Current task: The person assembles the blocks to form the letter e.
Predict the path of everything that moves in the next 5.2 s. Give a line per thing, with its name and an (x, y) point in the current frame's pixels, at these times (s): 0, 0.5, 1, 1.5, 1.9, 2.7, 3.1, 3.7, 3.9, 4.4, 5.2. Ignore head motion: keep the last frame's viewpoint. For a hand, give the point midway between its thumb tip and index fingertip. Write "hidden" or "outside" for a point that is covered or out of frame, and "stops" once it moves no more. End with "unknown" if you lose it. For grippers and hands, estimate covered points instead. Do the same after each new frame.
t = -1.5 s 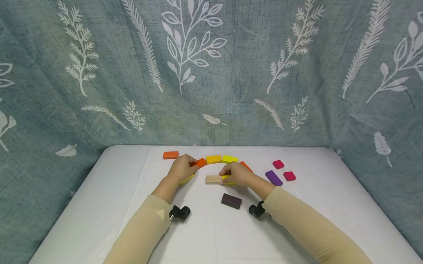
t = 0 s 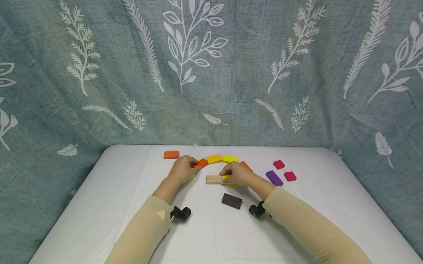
left hand: (205, 164) (205, 164) (200, 160) (196, 171) (191, 163) (193, 170) (195, 173) (197, 173) (197, 174) stops
right hand: (225, 177) (225, 178) (225, 177) (225, 177) (225, 177) (225, 177) (225, 177) (225, 177) (225, 177) (225, 177) (262, 167)

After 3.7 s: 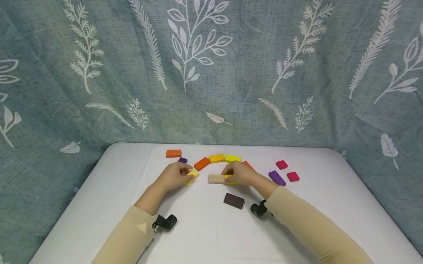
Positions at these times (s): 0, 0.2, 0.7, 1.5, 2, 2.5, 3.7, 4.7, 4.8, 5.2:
small pink square block: (293, 177) (293, 177) (293, 177) (293, 177) (293, 177) (293, 176) (264, 169) (215, 171) (212, 171) (206, 174)
right hand: (227, 177) (227, 177) (227, 176) (265, 167) (289, 173) (293, 177) (265, 169) (219, 171) (216, 171) (210, 173)

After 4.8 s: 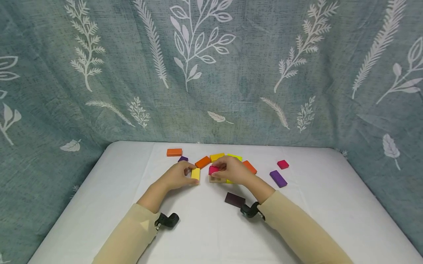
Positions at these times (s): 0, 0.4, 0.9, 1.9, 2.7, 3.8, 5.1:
small pink square block: (213, 170) (208, 173) (206, 175) stops
left hand: (203, 173) (203, 173) (203, 173) (203, 174) (202, 173) (201, 170) (182, 149)
right hand: (217, 170) (211, 173) (208, 173) (212, 176) stops

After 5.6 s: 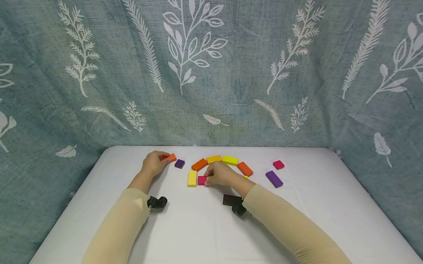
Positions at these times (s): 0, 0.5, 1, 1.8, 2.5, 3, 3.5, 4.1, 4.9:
orange rectangular block: (169, 158) (163, 170) (167, 183) (178, 193) (185, 198) (190, 197) (192, 196) stops
left hand: (176, 156) (171, 168) (175, 179) (187, 187) (191, 195) (196, 195) stops

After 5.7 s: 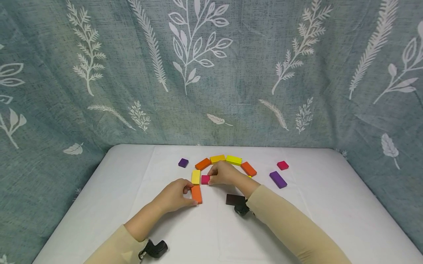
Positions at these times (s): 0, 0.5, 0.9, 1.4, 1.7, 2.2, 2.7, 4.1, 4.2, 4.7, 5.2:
dark brown block: (235, 200) (235, 200) (235, 200) (235, 200) (235, 200) (232, 204) (219, 212) (205, 212) stops
right hand: (213, 179) (213, 178) (215, 177) (227, 183) (236, 193) (235, 201) (223, 210) (211, 213) stops

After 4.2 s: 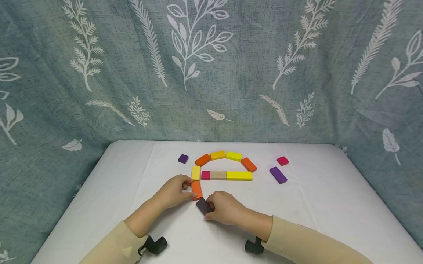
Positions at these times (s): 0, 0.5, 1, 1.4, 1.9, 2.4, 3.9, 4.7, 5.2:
long purple block: (278, 175) (278, 175) (278, 175) (278, 175) (278, 175) hidden (273, 183) (250, 199) (235, 213)
right hand: (211, 209) (211, 209) (211, 209) (213, 207) (235, 189) (261, 176) (274, 179) (252, 195) (235, 210)

